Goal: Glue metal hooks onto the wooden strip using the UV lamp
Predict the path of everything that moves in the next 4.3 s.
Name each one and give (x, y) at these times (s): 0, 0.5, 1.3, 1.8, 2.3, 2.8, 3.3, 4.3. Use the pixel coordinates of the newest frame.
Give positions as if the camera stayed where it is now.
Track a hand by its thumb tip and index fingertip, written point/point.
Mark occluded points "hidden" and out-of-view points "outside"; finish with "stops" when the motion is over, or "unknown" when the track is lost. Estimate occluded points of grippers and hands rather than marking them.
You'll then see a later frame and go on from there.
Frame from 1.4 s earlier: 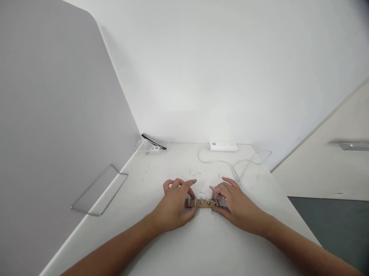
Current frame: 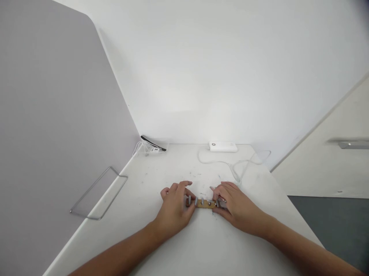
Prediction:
small metal stand with nail tip: (196, 202) (197, 200) (197, 200) (196, 198) (199, 202) (206, 227) (206, 230) (209, 231)
pink pen-shaped wand: (214, 191) (215, 191) (215, 191) (215, 191) (216, 192) (221, 191) (221, 223) (223, 221)
left hand: (192, 203)/(194, 187) (193, 201)/(193, 187) (192, 202)/(192, 188) (192, 201)/(192, 190) (191, 202)/(195, 197) (191, 223)/(202, 234) (190, 228)/(200, 240) (207, 226)/(207, 225)
right hand: (216, 207)/(217, 204) (217, 208)/(218, 203) (217, 208)/(218, 204) (217, 208)/(218, 204) (217, 208)/(217, 203) (220, 206)/(217, 199) (214, 241)/(221, 235) (221, 240)/(221, 231)

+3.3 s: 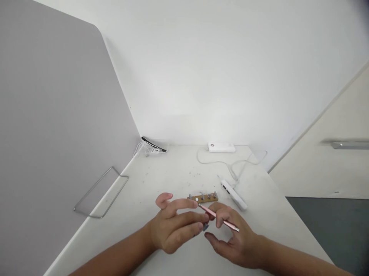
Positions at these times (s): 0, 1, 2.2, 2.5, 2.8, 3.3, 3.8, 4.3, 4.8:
small metal stand with nail tip: (205, 225) (207, 225) (203, 215) (202, 214) (204, 216) (205, 214) (195, 197) (193, 194) (192, 188)
pink pen-shaped wand: (219, 218) (221, 216) (224, 209) (226, 217) (228, 218) (231, 220) (230, 219) (225, 215) (231, 213)
left hand: (189, 224)/(199, 234) (205, 221)/(205, 220) (201, 210)/(203, 211) (200, 208)/(200, 210) (204, 214)/(201, 213) (202, 212)/(202, 210) (194, 196)/(195, 196) (192, 193)/(192, 196) (188, 185)/(190, 186)
right hand: (213, 235)/(219, 228) (219, 235)/(219, 225) (223, 228)/(224, 221) (229, 242)/(226, 229) (230, 245)/(227, 230) (243, 239)/(227, 230) (241, 229)/(223, 223) (233, 222)/(219, 219) (237, 219)/(223, 218)

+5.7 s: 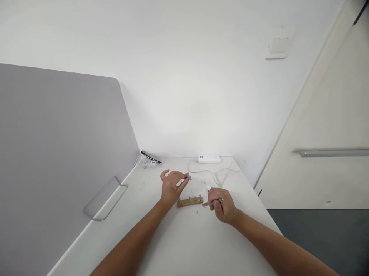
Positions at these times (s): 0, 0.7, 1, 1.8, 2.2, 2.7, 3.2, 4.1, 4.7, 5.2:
small metal stand with nail tip: (189, 177) (188, 183) (187, 182) (186, 183) stops
pink pen-shaped wand: (213, 202) (194, 165) (191, 167) (188, 178) (190, 162) (185, 168) (185, 173) (188, 165) (188, 166) (187, 175)
left hand: (187, 177)/(188, 181) (186, 183)/(186, 185) (184, 182)/(185, 185) (186, 182)/(186, 189) (187, 183)/(187, 187) (187, 183)/(186, 188) (186, 184)/(186, 188) (188, 184)/(188, 188) (187, 185)/(188, 188) (186, 184)/(186, 190)
right hand: (215, 200)/(210, 204) (190, 163)/(187, 170) (186, 167)/(191, 173) (182, 175)/(190, 184) (187, 160)/(189, 167) (183, 165)/(184, 172) (182, 169)/(186, 179) (188, 161)/(187, 169) (186, 163)/(187, 169) (182, 174)/(186, 181)

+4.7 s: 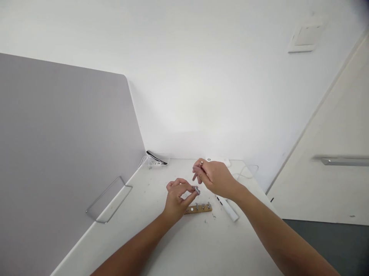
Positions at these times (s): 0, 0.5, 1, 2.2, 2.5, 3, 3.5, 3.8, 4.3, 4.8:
pink pen-shaped wand: (198, 171) (197, 182) (202, 169) (202, 187) (196, 177) (201, 185) (199, 170) (202, 180) (198, 172) (202, 187)
right hand: (196, 168)/(196, 174) (191, 181)/(196, 189) (199, 167)/(201, 172) (197, 182)/(205, 192) (194, 174)/(195, 181) (195, 180)/(203, 191) (198, 168)/(198, 176) (198, 176)/(204, 186) (197, 168)/(196, 178) (196, 179)/(203, 191)

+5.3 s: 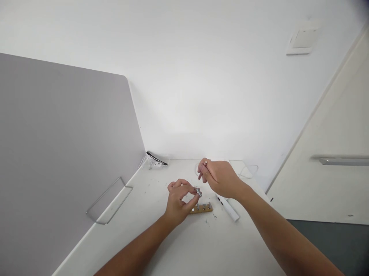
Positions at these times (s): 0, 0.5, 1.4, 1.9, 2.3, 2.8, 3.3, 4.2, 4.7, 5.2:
pink pen-shaped wand: (202, 171) (199, 183) (199, 177) (204, 182) (198, 177) (201, 188) (203, 173) (203, 172) (197, 179) (204, 186)
right hand: (201, 167)/(201, 176) (195, 179)/(198, 192) (196, 174)/(196, 184) (199, 176)/(204, 189) (197, 172)/(196, 181) (196, 180)/(203, 194) (200, 170)/(203, 180) (201, 168)/(203, 179) (195, 175)/(195, 186) (198, 177)/(204, 190)

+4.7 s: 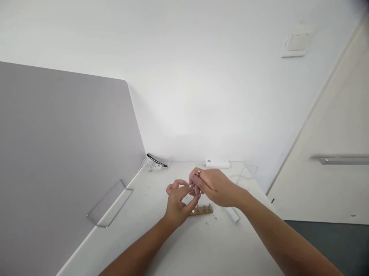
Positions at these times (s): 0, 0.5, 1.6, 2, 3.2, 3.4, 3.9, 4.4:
pink pen-shaped wand: (196, 180) (203, 187) (202, 171) (196, 183) (204, 183) (197, 188) (204, 183) (199, 175)
right hand: (194, 176)/(194, 188) (197, 178)/(204, 192) (202, 169)/(200, 175) (193, 181)/(196, 193) (199, 180)/(205, 190) (194, 186)/(198, 196) (199, 180)/(206, 189) (199, 174)/(197, 179)

